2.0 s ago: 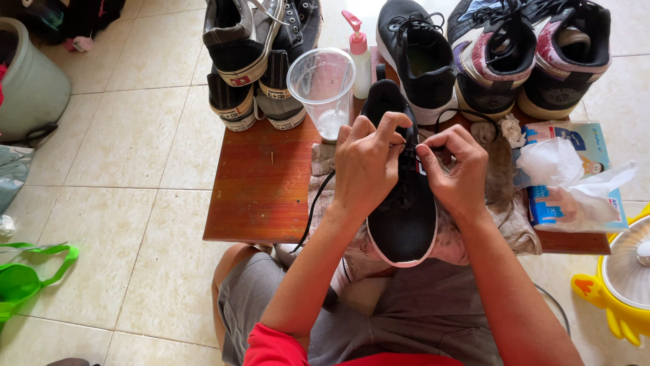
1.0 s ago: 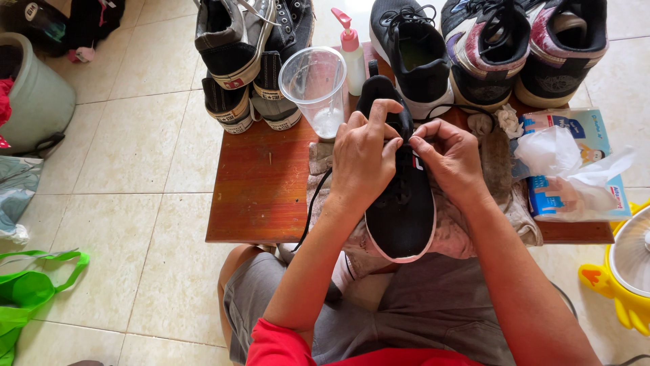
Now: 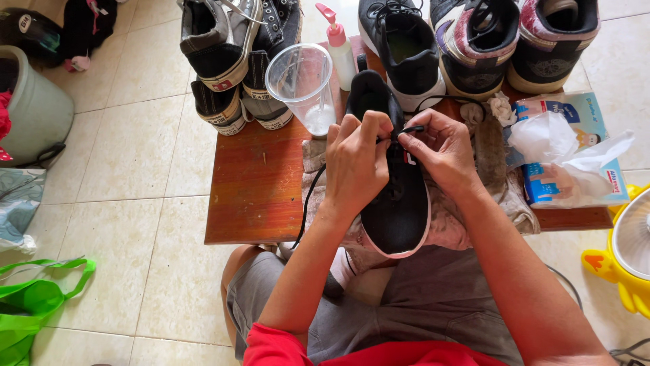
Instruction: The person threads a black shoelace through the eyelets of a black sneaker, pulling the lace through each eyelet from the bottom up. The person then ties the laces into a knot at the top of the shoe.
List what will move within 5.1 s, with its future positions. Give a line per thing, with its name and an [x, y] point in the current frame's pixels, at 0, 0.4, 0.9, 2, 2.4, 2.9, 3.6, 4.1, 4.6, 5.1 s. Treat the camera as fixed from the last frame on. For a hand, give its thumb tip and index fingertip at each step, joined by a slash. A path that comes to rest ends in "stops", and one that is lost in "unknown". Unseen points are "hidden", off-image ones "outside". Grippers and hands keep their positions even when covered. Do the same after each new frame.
black shoelace: [396, 142] [395, 146] [396, 146] [359, 169] [368, 175] [379, 176] [386, 169] [376, 176] [371, 173] [378, 171]
left hand: [388, 140]/[388, 131] [387, 141]/[385, 123] [388, 142]/[386, 132] [372, 207]/[368, 201] [360, 192]/[381, 179] [370, 197]/[372, 203] [357, 181]/[372, 175] [366, 167]/[372, 148] [336, 148]/[342, 124] [370, 183]/[370, 122]
right hand: [398, 138]/[404, 132] [399, 131]/[402, 129] [407, 132]/[410, 128] [380, 206]/[398, 206] [396, 224]/[381, 219] [397, 187]/[393, 155] [506, 139]/[499, 139] [385, 191]/[387, 176] [389, 175]/[380, 171] [393, 177]/[385, 180]

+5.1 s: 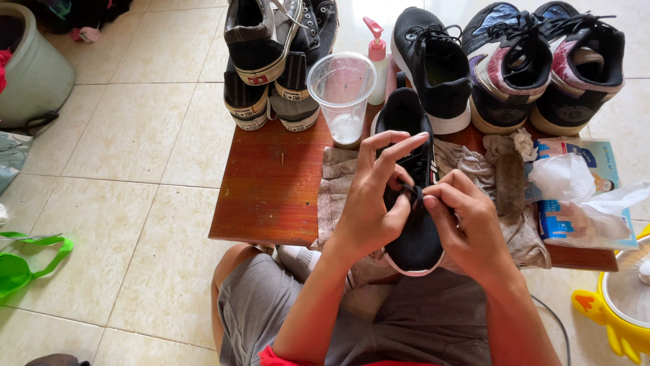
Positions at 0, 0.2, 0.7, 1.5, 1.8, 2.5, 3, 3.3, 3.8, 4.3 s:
black shoelace: [415, 186] [421, 180] [409, 185] [409, 174] [408, 173] [408, 170] [408, 175] [409, 170] stops
left hand: [405, 197]/[422, 136] [419, 193]/[417, 192] [400, 220]/[388, 212] [375, 180]/[378, 166] [379, 178]/[375, 169] [367, 191]/[366, 177] [385, 212]/[383, 201] [363, 175]/[366, 170] [368, 196]/[359, 189] [364, 202]/[363, 183]
right hand: [427, 194]/[418, 196] [440, 186]/[425, 194] [435, 171]/[431, 170] [443, 186]/[436, 176] [457, 176]/[450, 166] [495, 178]/[473, 167] [454, 214]/[448, 202] [472, 162]/[476, 157] [480, 158]/[483, 150] [480, 162]/[483, 155]

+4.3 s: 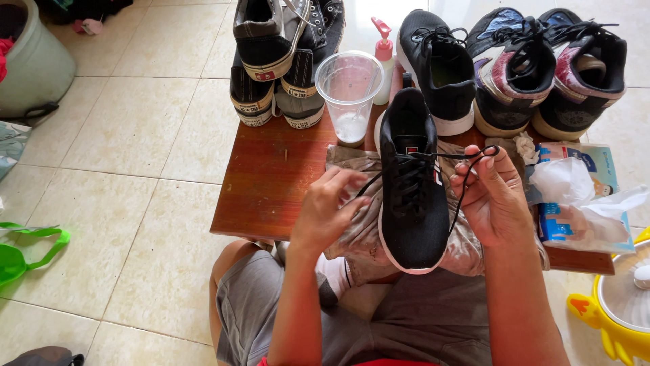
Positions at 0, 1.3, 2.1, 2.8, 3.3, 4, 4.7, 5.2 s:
black shoelace: [413, 168] [423, 170] [427, 163] [424, 165] [421, 163] [414, 162] [413, 163] [426, 160]
left hand: [368, 199]/[368, 181] [426, 153]/[422, 146] [419, 167]/[424, 135] [415, 168]/[416, 153] [422, 179]/[418, 173] [362, 162]/[356, 164] [372, 163]/[367, 145] [408, 149]/[424, 117]
right hand: [484, 162]/[487, 156] [418, 175]/[430, 167] [431, 154]/[446, 142] [433, 152]/[419, 162] [429, 156]/[420, 169] [463, 139]/[479, 137] [459, 159]/[451, 148] [437, 174]/[444, 158]

